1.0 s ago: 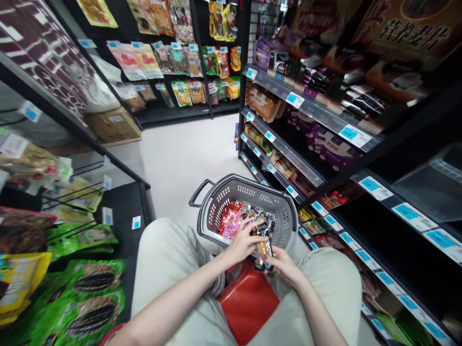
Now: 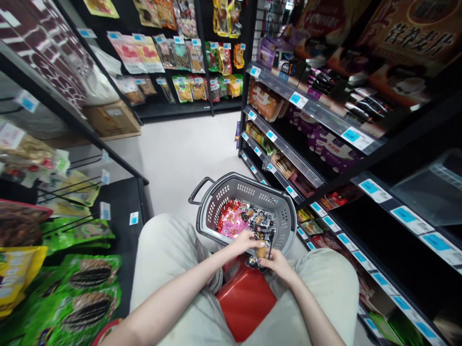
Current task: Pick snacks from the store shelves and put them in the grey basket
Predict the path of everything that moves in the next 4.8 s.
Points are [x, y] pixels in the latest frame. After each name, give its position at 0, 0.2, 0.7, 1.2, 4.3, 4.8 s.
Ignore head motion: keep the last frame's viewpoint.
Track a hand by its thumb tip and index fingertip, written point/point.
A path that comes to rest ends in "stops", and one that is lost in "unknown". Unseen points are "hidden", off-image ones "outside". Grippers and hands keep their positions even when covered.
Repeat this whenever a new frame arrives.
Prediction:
right hand: [258, 262]/[259, 258] [258, 261]/[257, 256] [258, 264]/[256, 255] [258, 267]/[256, 254] outside [426, 302]/[438, 302]

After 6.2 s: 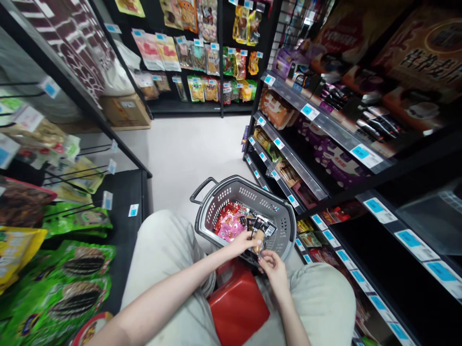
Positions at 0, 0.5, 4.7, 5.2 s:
black and clear snack packet: hidden hidden outside [264, 245]
left hand: [262, 242]/[260, 242] [263, 245]/[262, 241] [257, 231]/[260, 225] [256, 234]/[256, 244]
right hand: [259, 258]/[262, 255] [260, 260]/[267, 260] outside [270, 248]/[273, 251]

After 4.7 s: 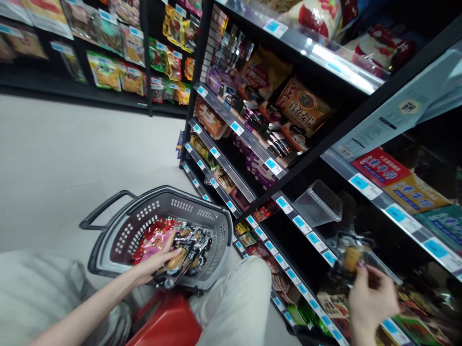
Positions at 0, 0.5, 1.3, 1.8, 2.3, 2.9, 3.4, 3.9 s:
bunch of black and clear snack packets: [174, 261] [168, 264] [165, 266] [159, 291] [177, 258] [168, 249] [170, 251] [176, 258]
black and clear snack packet: [352, 259] [191, 258] [186, 272] [193, 276] [194, 251] [214, 254] [209, 255] [187, 261]
left hand: [182, 245]/[188, 237] [181, 249]/[182, 259] [172, 238]/[182, 260] [183, 279]/[177, 285] [186, 262]/[185, 263] [178, 245]/[182, 251] [177, 245]/[182, 252] [185, 257]/[187, 251]
right hand: [355, 263]/[360, 264] [197, 259]/[201, 261] [193, 262]/[191, 268] [196, 245]/[197, 243] [199, 253]/[204, 250] [209, 249]/[203, 244] [210, 248]/[208, 243] [187, 259]/[192, 252]

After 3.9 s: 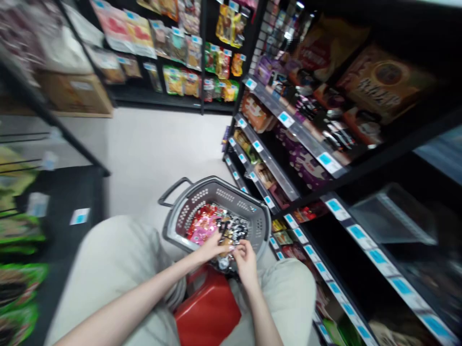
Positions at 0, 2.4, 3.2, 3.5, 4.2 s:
bunch of black and clear snack packets: [224, 244] hidden [219, 236] stops
black and clear snack packet: hidden [227, 259] [229, 240] stops
right hand: [234, 248]/[237, 242] [241, 238]/[241, 235] [225, 250]/[230, 243] stops

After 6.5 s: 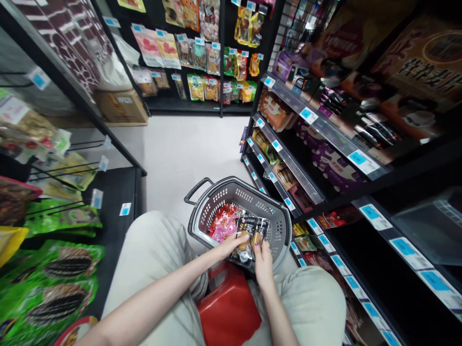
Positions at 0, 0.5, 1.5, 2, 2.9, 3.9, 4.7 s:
black and clear snack packet: [258, 236] [254, 240] [247, 241] [267, 240] [270, 238] [248, 242] [252, 243]
left hand: [250, 236]/[254, 238] [251, 242]/[254, 239] [241, 223]/[253, 230] [245, 227]/[248, 229] [245, 226]/[251, 234] [247, 231]/[253, 245] [248, 232]/[250, 241]
right hand: [257, 244]/[256, 236] [246, 247]/[251, 237] [251, 246]/[254, 251] [268, 253]/[269, 256] [275, 243]/[276, 247] [255, 245]/[252, 251] [260, 243]/[255, 246]

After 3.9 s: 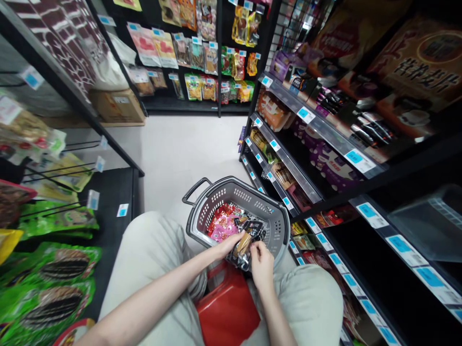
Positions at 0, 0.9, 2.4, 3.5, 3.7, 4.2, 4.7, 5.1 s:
bunch of black and clear snack packets: [239, 244] [239, 239] [241, 238] [241, 235] [242, 235] [242, 237] [244, 247] [247, 259]
black and clear snack packet: [246, 241] [251, 242] [289, 249] [266, 241] [262, 240] [254, 240] [254, 247] [264, 245]
left hand: [246, 230]/[251, 245] [246, 231]/[248, 240] [247, 231]/[246, 235] [243, 228]/[250, 229] stops
right hand: [253, 245]/[250, 250] [258, 242]/[253, 245] [284, 242]/[282, 251] [274, 243]/[271, 244] [267, 243]/[265, 244] [259, 243]/[254, 240] [248, 243]/[251, 241] [269, 254]/[267, 257]

